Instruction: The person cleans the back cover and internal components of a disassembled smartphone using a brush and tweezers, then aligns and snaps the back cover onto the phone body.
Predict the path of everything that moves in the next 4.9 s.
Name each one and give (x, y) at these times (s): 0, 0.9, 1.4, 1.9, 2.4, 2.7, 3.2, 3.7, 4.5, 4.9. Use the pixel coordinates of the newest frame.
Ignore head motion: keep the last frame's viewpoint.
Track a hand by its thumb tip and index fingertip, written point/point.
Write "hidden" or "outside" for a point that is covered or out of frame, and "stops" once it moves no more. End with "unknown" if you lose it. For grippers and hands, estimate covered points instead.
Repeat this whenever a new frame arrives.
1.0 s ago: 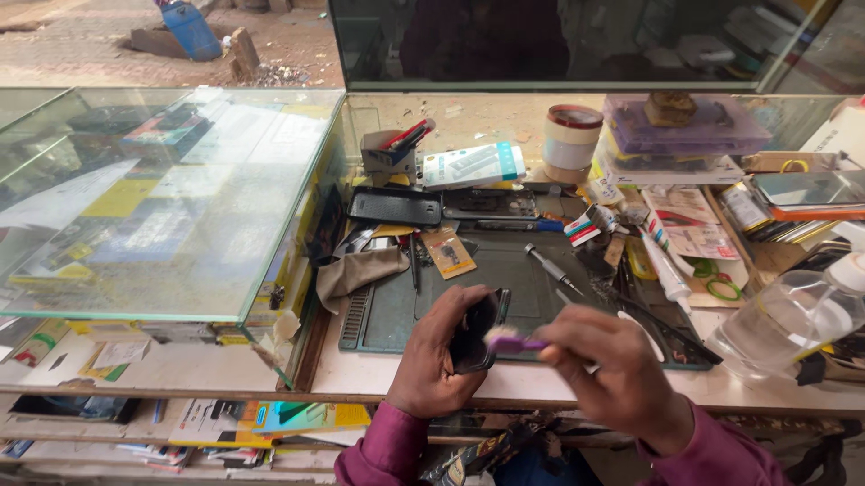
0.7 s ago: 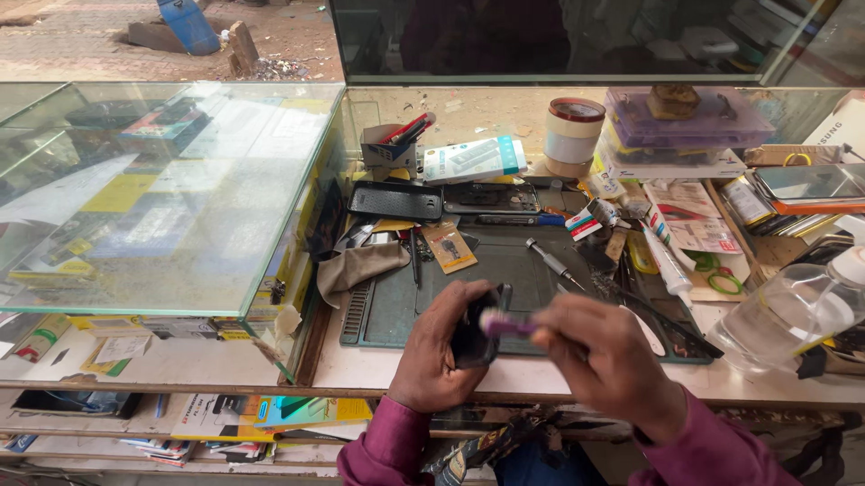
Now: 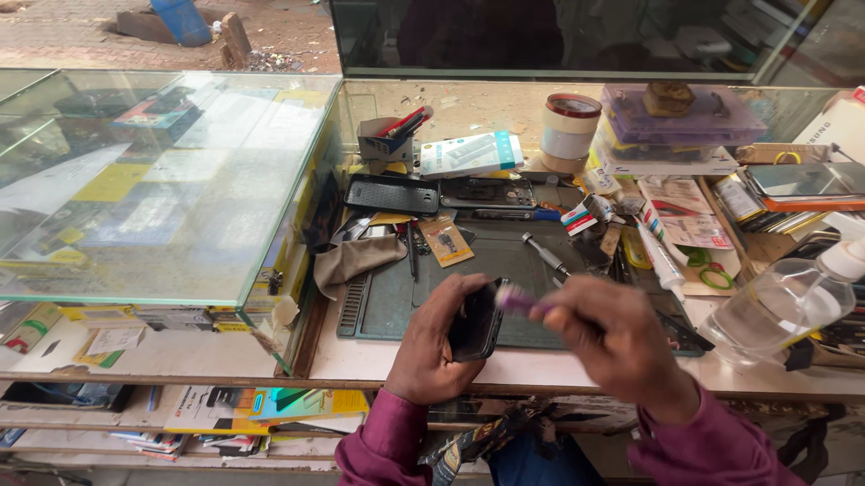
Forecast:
black smartphone: (477, 321) (483, 321) (480, 319) (481, 321) (480, 323) (473, 321) (474, 317) (491, 312) (504, 319) (502, 319)
purple toothbrush: (531, 305) (539, 280) (539, 280) (542, 290) (540, 303) (521, 331) (523, 330) (530, 333) (557, 308) (536, 314)
left hand: (484, 345)/(487, 284) (487, 343)/(487, 280) (482, 340)/(485, 280) (479, 345)/(485, 285) (482, 345)/(486, 285) (477, 349)/(483, 284) (476, 346)/(484, 278) (486, 352)/(503, 273) (497, 334)/(505, 307) (496, 338)/(507, 309)
right hand: (539, 313)/(536, 311) (553, 294)/(552, 289) (555, 293)/(553, 289) (551, 307)/(549, 308) (556, 312)/(552, 314) (538, 329)/(543, 318) (536, 327)/(540, 318) (540, 340)/(517, 314) (561, 320)/(553, 291) (558, 335)/(540, 300)

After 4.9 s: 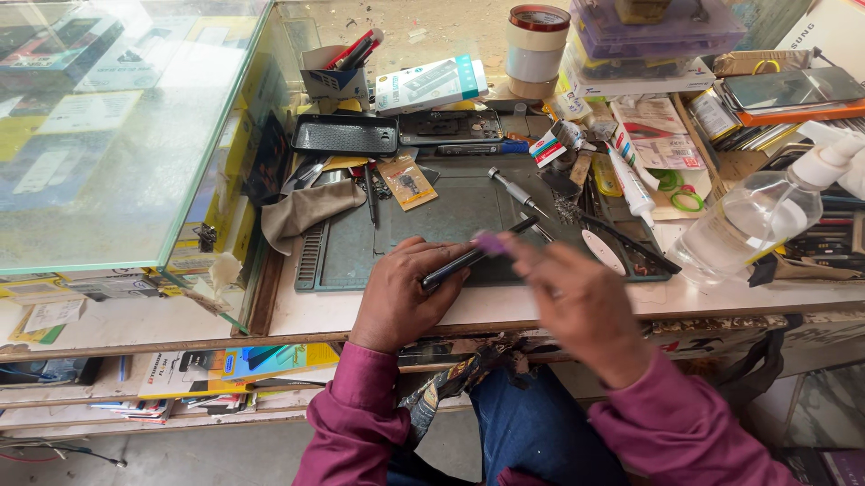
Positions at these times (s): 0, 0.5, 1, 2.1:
black smartphone: (468, 257) (469, 254) (470, 263) (466, 275)
purple toothbrush: (503, 248) (520, 235) (550, 251) (542, 207)
left hand: (462, 276)/(472, 246) (462, 274)/(471, 243) (467, 277)/(467, 235) (454, 271)/(459, 212)
right hand: (526, 268)/(506, 234) (543, 258)/(522, 223) (535, 265)/(541, 242) (551, 219)/(558, 201)

